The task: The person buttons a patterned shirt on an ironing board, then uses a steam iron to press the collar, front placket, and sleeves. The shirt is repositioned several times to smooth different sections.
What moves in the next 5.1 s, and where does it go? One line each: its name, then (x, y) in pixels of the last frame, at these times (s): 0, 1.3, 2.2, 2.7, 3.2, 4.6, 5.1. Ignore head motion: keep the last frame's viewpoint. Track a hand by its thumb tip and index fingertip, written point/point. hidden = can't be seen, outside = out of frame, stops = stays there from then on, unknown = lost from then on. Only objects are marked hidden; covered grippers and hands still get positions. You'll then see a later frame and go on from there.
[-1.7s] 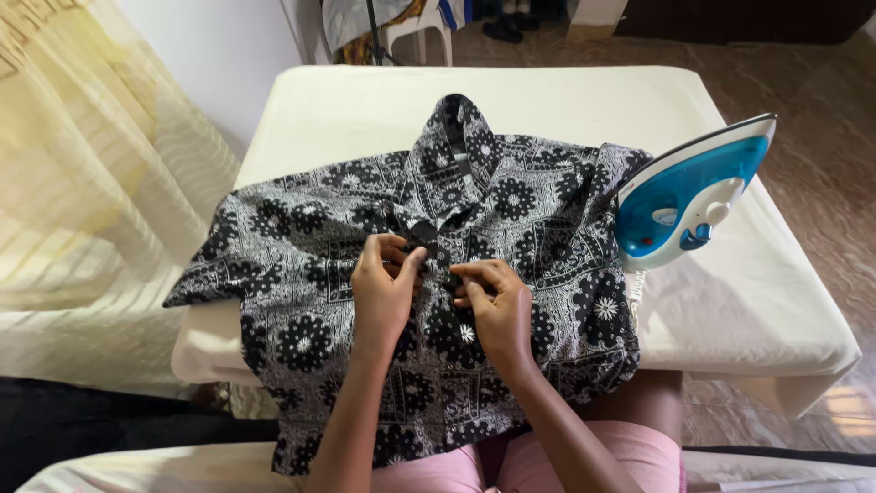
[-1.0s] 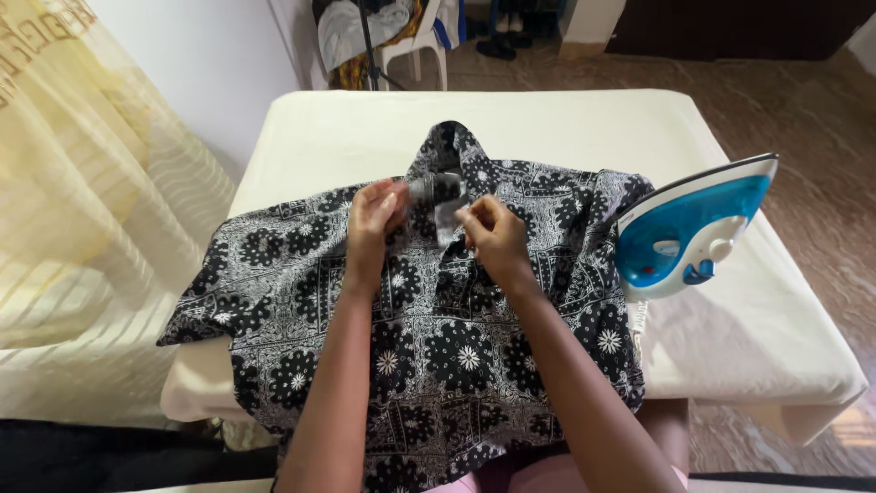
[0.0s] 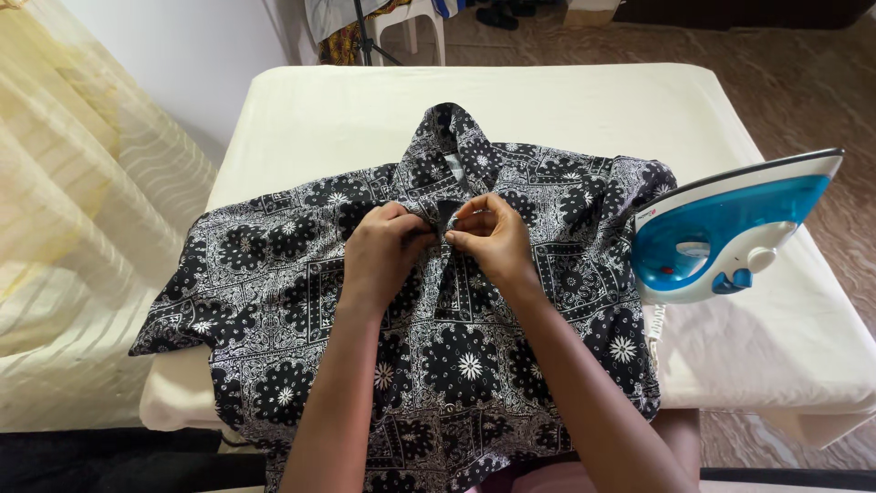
left hand: (429, 237)/(423, 229) (434, 230)/(432, 227) (425, 215)/(418, 215) (425, 217)/(417, 197) (416, 187)/(412, 181) (400, 193)/(382, 167) (357, 159)/(346, 154)
right hand: (448, 234)/(460, 217) (437, 241)/(452, 223) (471, 211)/(468, 197) (490, 201)/(485, 192) (493, 202)/(493, 193) (465, 167)/(470, 134) (520, 151)/(514, 122)

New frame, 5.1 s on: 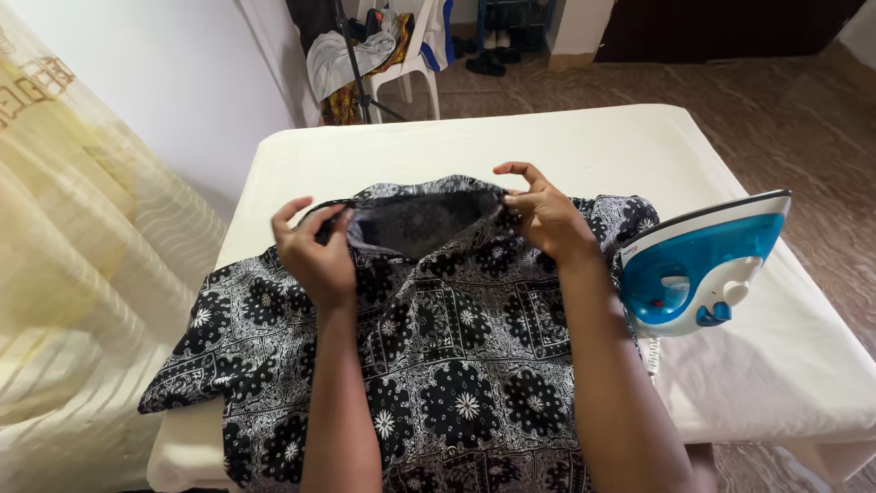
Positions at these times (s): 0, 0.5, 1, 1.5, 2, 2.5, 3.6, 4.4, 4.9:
left hand: (353, 216)/(342, 212) (350, 215)/(348, 213) (338, 215)/(326, 208) (342, 223)/(328, 214) (352, 216)/(340, 195) (407, 232)/(408, 241) (425, 231)/(416, 230) stops
right hand: (504, 196)/(496, 171) (503, 180)/(493, 185) (492, 205)/(488, 192) (490, 207)/(479, 186) (471, 193)/(485, 168) (431, 253)/(448, 247) (443, 230)/(441, 228) (439, 230)/(436, 228) (432, 234)/(433, 228)

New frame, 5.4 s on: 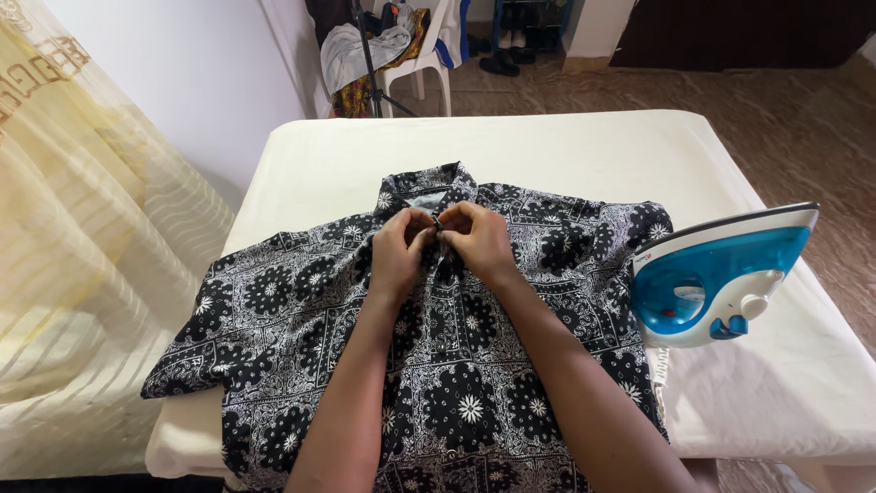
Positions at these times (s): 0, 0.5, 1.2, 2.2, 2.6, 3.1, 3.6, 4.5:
left hand: (429, 228)/(428, 222) (429, 222)/(429, 214) (426, 217)/(423, 219) (420, 216)/(416, 220) (417, 214)/(401, 202) (433, 223)/(424, 212) (400, 206)/(396, 195) (419, 249)/(413, 216)
right hand: (441, 233)/(442, 219) (444, 224)/(444, 220) (440, 226)/(437, 219) (431, 226)/(435, 217) (432, 225)/(433, 215) (444, 209)/(440, 216) (443, 208)/(433, 206) (427, 240)/(433, 207)

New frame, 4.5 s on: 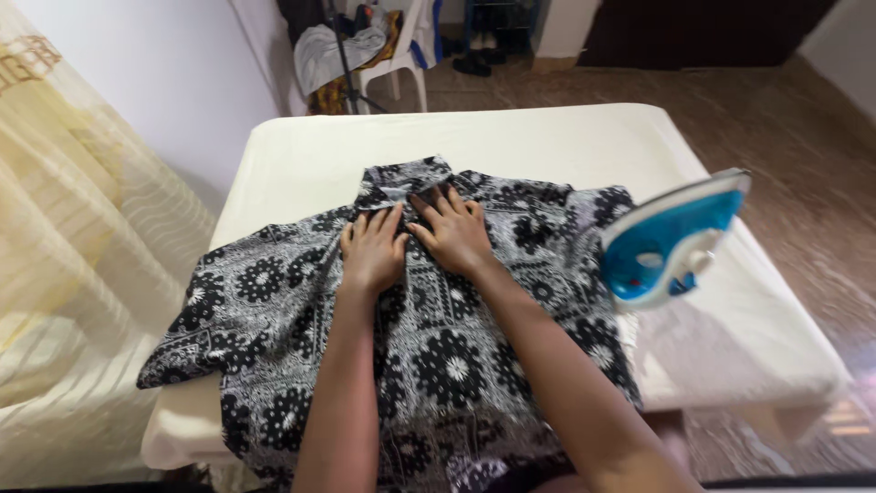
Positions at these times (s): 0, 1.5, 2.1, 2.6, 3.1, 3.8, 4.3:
black and white patterned shirt: (413, 322) (350, 334) (365, 354) (372, 369) stops
left hand: (403, 236)/(396, 205) (122, 427)/(119, 437) (138, 417)/(112, 424) (143, 471)/(109, 472) outside outside outside
right hand: (410, 227)/(415, 196) (630, 423)/(641, 420) (568, 469)/(565, 442) (588, 386)/(588, 358) (577, 384)/(582, 351) (566, 380)/(572, 352) outside

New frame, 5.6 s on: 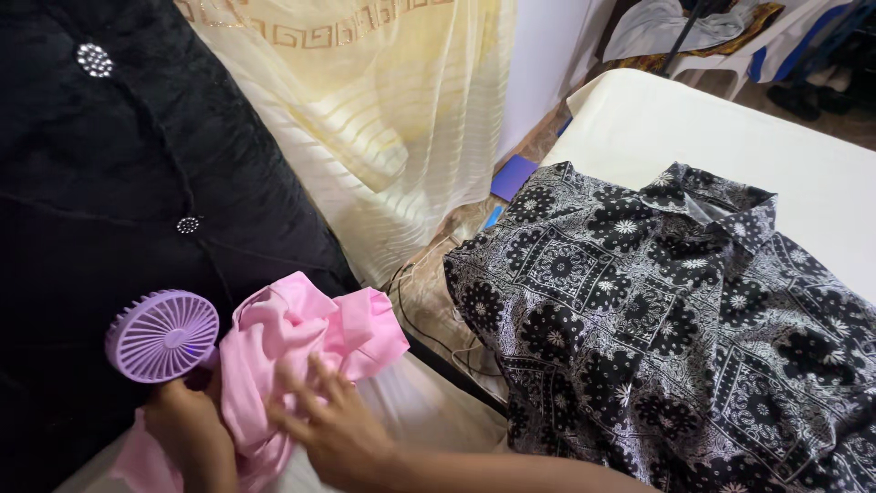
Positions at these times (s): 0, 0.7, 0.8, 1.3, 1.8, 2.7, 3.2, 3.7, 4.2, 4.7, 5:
black and white patterned shirt: (664, 329) (664, 329) (664, 329) (664, 329) (664, 329) (683, 353) (668, 341) (665, 337) (653, 330) (668, 329) (675, 327)
purple handheld fan: (164, 338) (167, 339) (187, 325) (181, 309) (171, 312) hidden hidden hidden hidden hidden hidden
left hand: (216, 363)/(199, 375) (209, 355)/(199, 357) (216, 350)/(205, 355) (210, 338)/(197, 334) (182, 348)/(139, 365) outside/(818, 464) (829, 425)/(814, 404) (860, 290)/(852, 284) (859, 290)/(850, 284) outside outside
right hand: (307, 434)/(275, 400) (402, 461)/(375, 410) (438, 472)/(418, 414) (527, 471)/(524, 402) outside/(599, 439) outside outside outside outside outside outside

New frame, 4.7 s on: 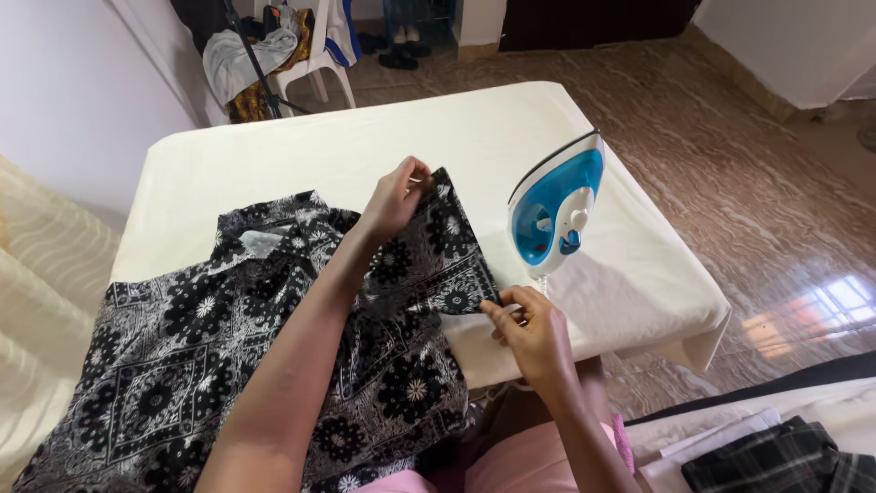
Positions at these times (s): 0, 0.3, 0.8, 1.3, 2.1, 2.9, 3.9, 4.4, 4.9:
black and white patterned shirt: (267, 349) (267, 346) (263, 344) (267, 338) (271, 329) (274, 335) (280, 348) stops
blue and white steam iron: (554, 207) (554, 207) (554, 207) (554, 207) (566, 207) (557, 200) (557, 294) (493, 262) (509, 286)
left hand: (431, 184)/(432, 185) (456, 181)/(451, 183) (450, 176)/(433, 184) (430, 177)/(416, 192) (412, 157)/(415, 149) (434, 220)/(425, 200) (437, 209)/(434, 199) (414, 200)/(409, 201) (388, 259)/(369, 235)
right hand: (485, 307)/(494, 311) (506, 288)/(516, 288) (477, 344)/(485, 333) (474, 373)/(487, 369) (473, 282)/(514, 233) (503, 296)/(507, 268) (579, 255)/(561, 270) (490, 207)/(499, 228) (495, 231)/(509, 248)

